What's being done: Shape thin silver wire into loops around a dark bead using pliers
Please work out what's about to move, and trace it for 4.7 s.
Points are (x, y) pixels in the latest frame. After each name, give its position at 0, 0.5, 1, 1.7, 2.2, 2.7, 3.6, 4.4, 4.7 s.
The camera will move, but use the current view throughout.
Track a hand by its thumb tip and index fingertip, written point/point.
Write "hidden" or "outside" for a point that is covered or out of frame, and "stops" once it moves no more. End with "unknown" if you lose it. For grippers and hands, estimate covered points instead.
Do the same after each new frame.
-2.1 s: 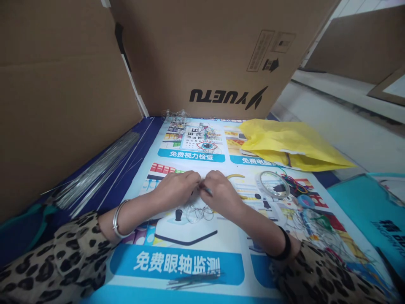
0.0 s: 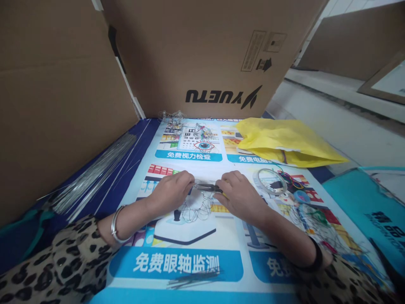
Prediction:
yellow-handled pliers: (219, 189) (218, 190) (218, 193) (220, 197) (220, 198) (219, 193) stops
looped silver wire piece: (197, 206) (197, 207) (196, 211) (194, 215) (193, 216) (195, 210) stops
left hand: (191, 183)/(191, 185) (191, 185)/(191, 187) (187, 187)/(191, 191) (193, 189)/(195, 191) (193, 190)/(195, 193) (192, 186)/(193, 189) stops
right hand: (215, 194)/(218, 188) (215, 195)/(219, 190) (216, 197)/(220, 193) (216, 201)/(219, 196) (217, 202)/(221, 199) (217, 195)/(222, 192) stops

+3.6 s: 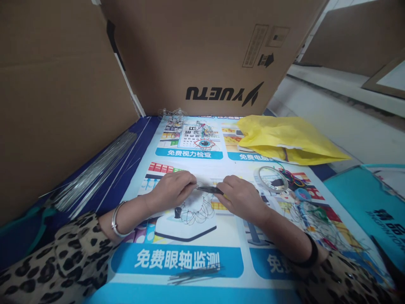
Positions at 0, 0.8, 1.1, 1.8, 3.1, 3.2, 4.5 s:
yellow-handled pliers: (219, 192) (219, 189) (220, 192) (221, 193) (222, 187) (224, 183) (228, 179)
looped silver wire piece: (196, 209) (197, 207) (197, 208) (195, 210) (196, 203) (196, 202) (198, 192)
left hand: (194, 185)/(193, 187) (194, 185)/(192, 186) (193, 183)/(192, 186) (192, 183)/(191, 186) (193, 181)/(191, 183) (192, 179)/(191, 181) (145, 206)/(143, 203)
right hand: (217, 194)/(220, 191) (218, 192)/(222, 191) (219, 193)/(222, 191) (221, 193)/(225, 194) (218, 188)/(221, 186) (220, 185)/(222, 182) (223, 182)/(223, 175)

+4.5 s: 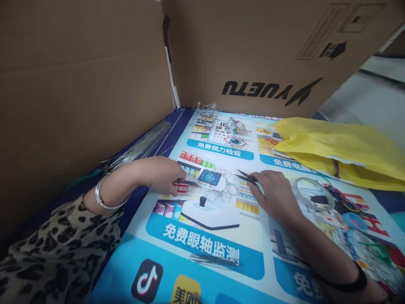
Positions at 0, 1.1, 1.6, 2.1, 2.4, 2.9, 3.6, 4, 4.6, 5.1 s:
yellow-handled pliers: (257, 182) (257, 183) (263, 180) (259, 182) (249, 183) (245, 185) (244, 181) stops
left hand: (175, 188)/(174, 185) (183, 188)/(182, 192) (200, 164)/(201, 167) (221, 162)/(223, 166) (223, 166)/(224, 171) (225, 166)/(227, 171) (219, 171)/(216, 173) (223, 170)/(221, 174) (227, 168)/(219, 173) (227, 168)/(219, 172)
right hand: (251, 184)/(252, 177) (253, 186)/(253, 177) (260, 182)/(261, 178) (255, 185)/(256, 182) (247, 187)/(246, 181) (240, 186)/(242, 183) (243, 183)/(244, 181) (243, 183)/(244, 181) (242, 184)/(244, 182) (242, 182)/(242, 177)

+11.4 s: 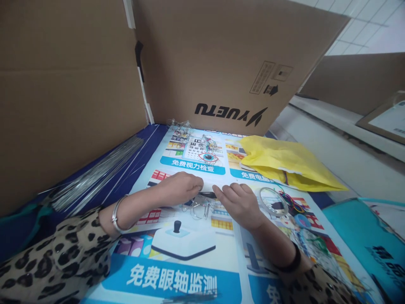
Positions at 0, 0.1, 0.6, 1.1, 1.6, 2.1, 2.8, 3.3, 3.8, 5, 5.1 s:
looped silver wire piece: (198, 205) (198, 206) (197, 209) (195, 213) (195, 213) (195, 216) (196, 214) (196, 214) (197, 213) stops
left hand: (199, 187)/(193, 195) (200, 188)/(194, 196) (199, 191)/(201, 193) (198, 194)/(198, 198) (196, 190)/(196, 193) (198, 192)/(197, 196) (199, 193)/(197, 196) (202, 193)/(198, 198) (201, 194)/(196, 199) (199, 191)/(196, 196) (199, 190)/(197, 196)
right hand: (223, 194)/(214, 189) (222, 194)/(214, 189) (220, 196)/(215, 192) (219, 197)/(215, 193) (227, 198)/(220, 191) (223, 200)/(215, 195) (221, 200)/(214, 194) (221, 200)/(216, 194) (221, 200)/(215, 195) (223, 204)/(219, 202) (223, 203)/(219, 202)

